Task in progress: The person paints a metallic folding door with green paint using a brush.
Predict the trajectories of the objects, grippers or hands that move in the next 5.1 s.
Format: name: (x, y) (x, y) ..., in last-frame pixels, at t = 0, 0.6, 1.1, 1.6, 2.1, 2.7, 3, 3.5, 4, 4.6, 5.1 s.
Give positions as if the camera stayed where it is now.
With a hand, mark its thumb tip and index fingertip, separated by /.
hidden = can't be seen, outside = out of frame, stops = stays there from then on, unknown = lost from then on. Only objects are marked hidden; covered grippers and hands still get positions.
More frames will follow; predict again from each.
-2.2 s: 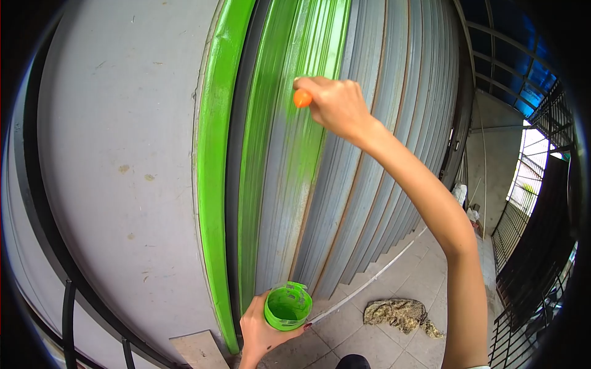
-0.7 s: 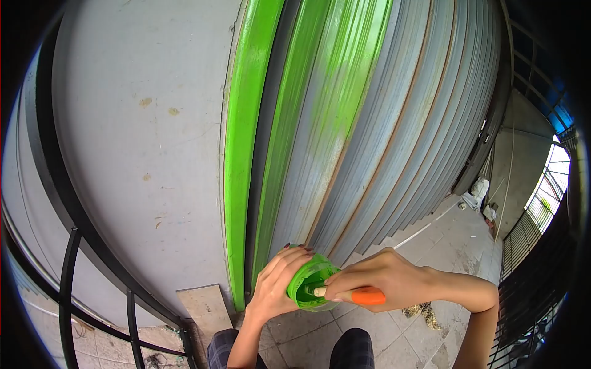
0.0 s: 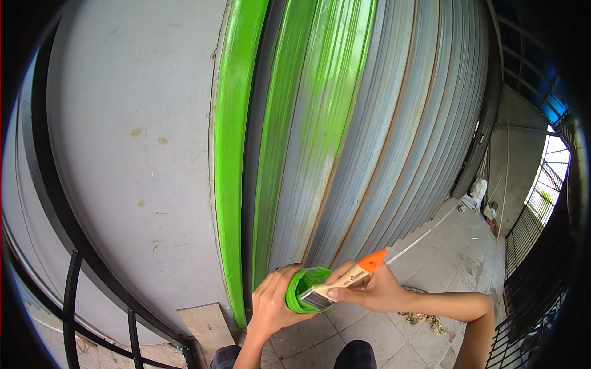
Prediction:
paintbrush with orange-tipped handle: (338, 284) (324, 107) (299, 156) (303, 84) (324, 12) (319, 25) (294, 211) (288, 177) (295, 98) (328, 50) (308, 53)
green paint container: (308, 290) (288, 279) (280, 279) (284, 280) (285, 280) (287, 281) (289, 284) (296, 288) stops
left hand: (315, 303)/(299, 268) (305, 298)/(272, 265) (298, 299)/(263, 266) (303, 299)/(270, 267) (304, 299)/(272, 267) (304, 301)/(273, 269) (307, 304)/(275, 269) (312, 308)/(283, 273) (315, 311)/(282, 272) (310, 308)/(279, 271) (308, 308)/(282, 275)
right hand: (331, 293)/(327, 281) (322, 114)/(322, 105) (312, 161)/(297, 155) (316, 87)/(302, 81) (334, 17)/(319, 11) (334, 29)/(317, 24) (303, 217)/(295, 215) (293, 184)/(294, 180) (310, 103)/(301, 98) (343, 52)/(331, 48) (318, 59)/(294, 55)

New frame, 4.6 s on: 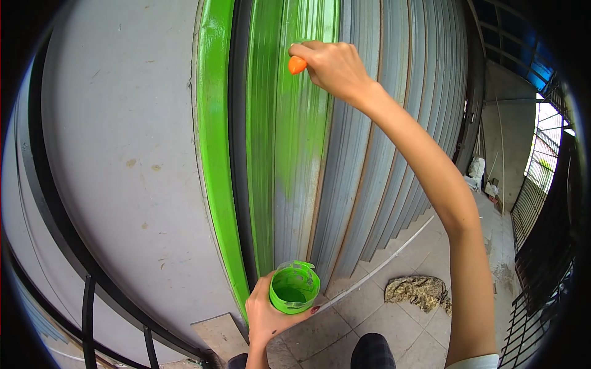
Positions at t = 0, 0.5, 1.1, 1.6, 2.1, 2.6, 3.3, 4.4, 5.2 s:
paintbrush with orange-tipped handle: (296, 59) (279, 65) (300, 199) (308, 230) (325, 220) (314, 149) (345, 237) (363, 244) (354, 271)
green paint container: (295, 288) (296, 289) (294, 290) (291, 289) (291, 288) (290, 288) (298, 276) (268, 303) (298, 306)
left hand: (314, 306)/(280, 275) (312, 307)/(284, 278) (313, 308)/(281, 276) (311, 308)/(277, 275) (308, 307)/(278, 278) (309, 306)/(278, 279) (316, 288)/(291, 261) (275, 311)/(253, 296) (315, 314)/(290, 291)
right hand: (311, 58)/(299, 57) (289, 69)/(266, 69) (316, 194)/(302, 195) (317, 222)/(312, 222) (335, 220)/(325, 219) (319, 154)/(318, 153) (346, 241)/(346, 229) (363, 248)/(360, 242) (349, 280)/(347, 270)

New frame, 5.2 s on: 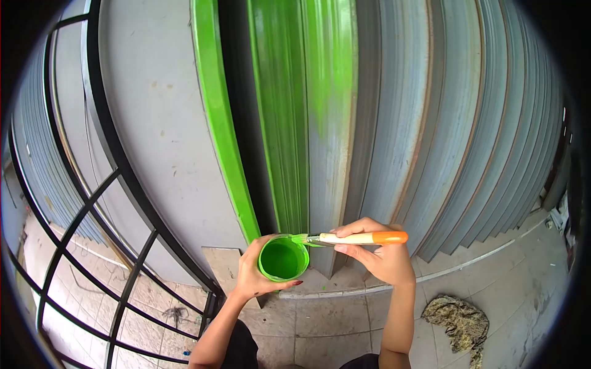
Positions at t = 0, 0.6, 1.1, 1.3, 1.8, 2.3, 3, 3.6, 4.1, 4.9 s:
paintbrush with orange-tipped handle: (346, 239) (294, 273) (285, 278) (289, 273) (306, 237) (302, 181) (324, 137) (317, 133) (301, 73) (304, 154)
green paint container: (283, 259) (286, 264) (278, 262) (281, 261) (276, 250) (298, 235) (282, 257) (286, 261) (287, 265) (288, 272)
left hand: (299, 279)/(280, 238) (292, 275)/(278, 239) (284, 273)/(274, 241) (286, 272)/(272, 239) (292, 270)/(266, 233) (312, 256)/(292, 221) (291, 284)/(276, 242) (294, 287)/(280, 244) unknown
right hand: (335, 247)/(338, 233) (290, 281)/(285, 268) (282, 282)/(279, 273) (282, 281)/(280, 270) (302, 238)/(302, 228) (296, 189)/(300, 175) (328, 143)/(326, 139) (320, 140)/(318, 135) (309, 79)/(307, 75) (305, 160)/(307, 157)

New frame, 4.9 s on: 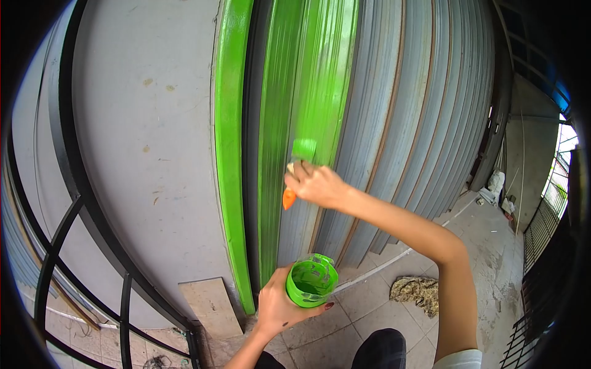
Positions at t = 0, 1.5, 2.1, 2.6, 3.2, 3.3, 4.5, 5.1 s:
paintbrush with orange-tipped handle: (295, 172) (284, 186) (286, 235) (291, 237) (315, 245) (342, 222) (347, 310) (354, 277)
green paint container: (311, 281) (315, 286) (317, 290) (316, 293) (313, 291) stops
left hand: (328, 304)/(299, 267) (331, 310)/(303, 271) (333, 314)/(306, 274) (334, 316)/(306, 277) (328, 315)/(303, 276) (326, 316)/(302, 276) (319, 301)/(317, 271) (317, 299)/(309, 265)
right hand: (295, 177)/(299, 175) (302, 182)/(288, 182) (290, 240)/(288, 236) (291, 244)/(293, 242) (320, 243)/(319, 239) (341, 227)/(342, 223) (345, 309)/(343, 308) (349, 282)/(351, 272)

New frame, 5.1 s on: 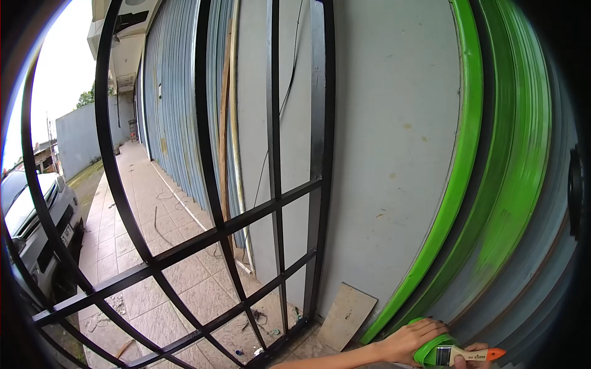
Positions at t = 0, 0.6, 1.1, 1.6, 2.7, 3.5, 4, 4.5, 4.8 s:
paintbrush with orange-tipped handle: (464, 355) (501, 318) (499, 258) (488, 270) (446, 300) (485, 222) (470, 273) (469, 310) (547, 211)
green paint container: (431, 346) (432, 325) (428, 328) (421, 333) (424, 341) (424, 339) (424, 345) stops
left hand: (427, 357)/(448, 326) (430, 346)/(429, 309) (424, 349)/(425, 309) (418, 353)/(422, 312) (418, 361)/(427, 318) (417, 361)/(426, 318) (417, 367)/(427, 324) (419, 368)/(429, 326) outside/(431, 330)
right hand: (458, 356)/(465, 350) (504, 320)/(510, 312) (500, 263)/(502, 252) (489, 277)/(488, 267) (448, 303)/(448, 299) (485, 234)/(483, 226) (474, 275)/(475, 271) (470, 313)/(470, 308) (544, 221)/(543, 213)

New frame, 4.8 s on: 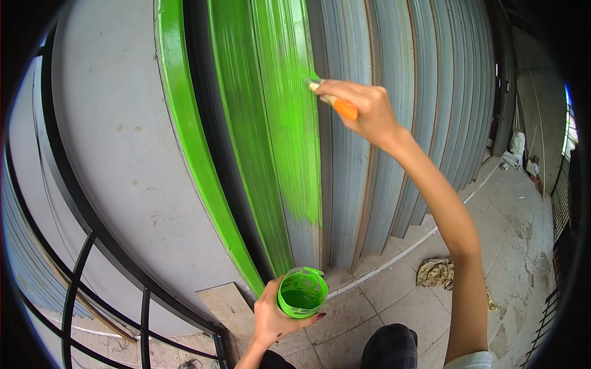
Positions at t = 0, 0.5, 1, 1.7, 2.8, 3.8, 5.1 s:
paintbrush with orange-tipped handle: (326, 95) (321, 34) (322, 65) outside (316, 14) (323, 45) (262, 92)
green paint container: (302, 293) (305, 289) (308, 288) (305, 287) (308, 291) (308, 296) (296, 304)
left hand: (321, 314)/(289, 279) (324, 307)/(298, 279) (326, 307)/(301, 275) (320, 314)/(295, 279) (323, 315)/(300, 279) (323, 319)/(299, 281) (310, 327)/(285, 293)
right hand: (330, 107)/(321, 100) (325, 44)/(319, 39) (319, 73)/(313, 68) outside (316, 19)/(306, 13) (333, 53)/(317, 42) (279, 86)/(266, 90)

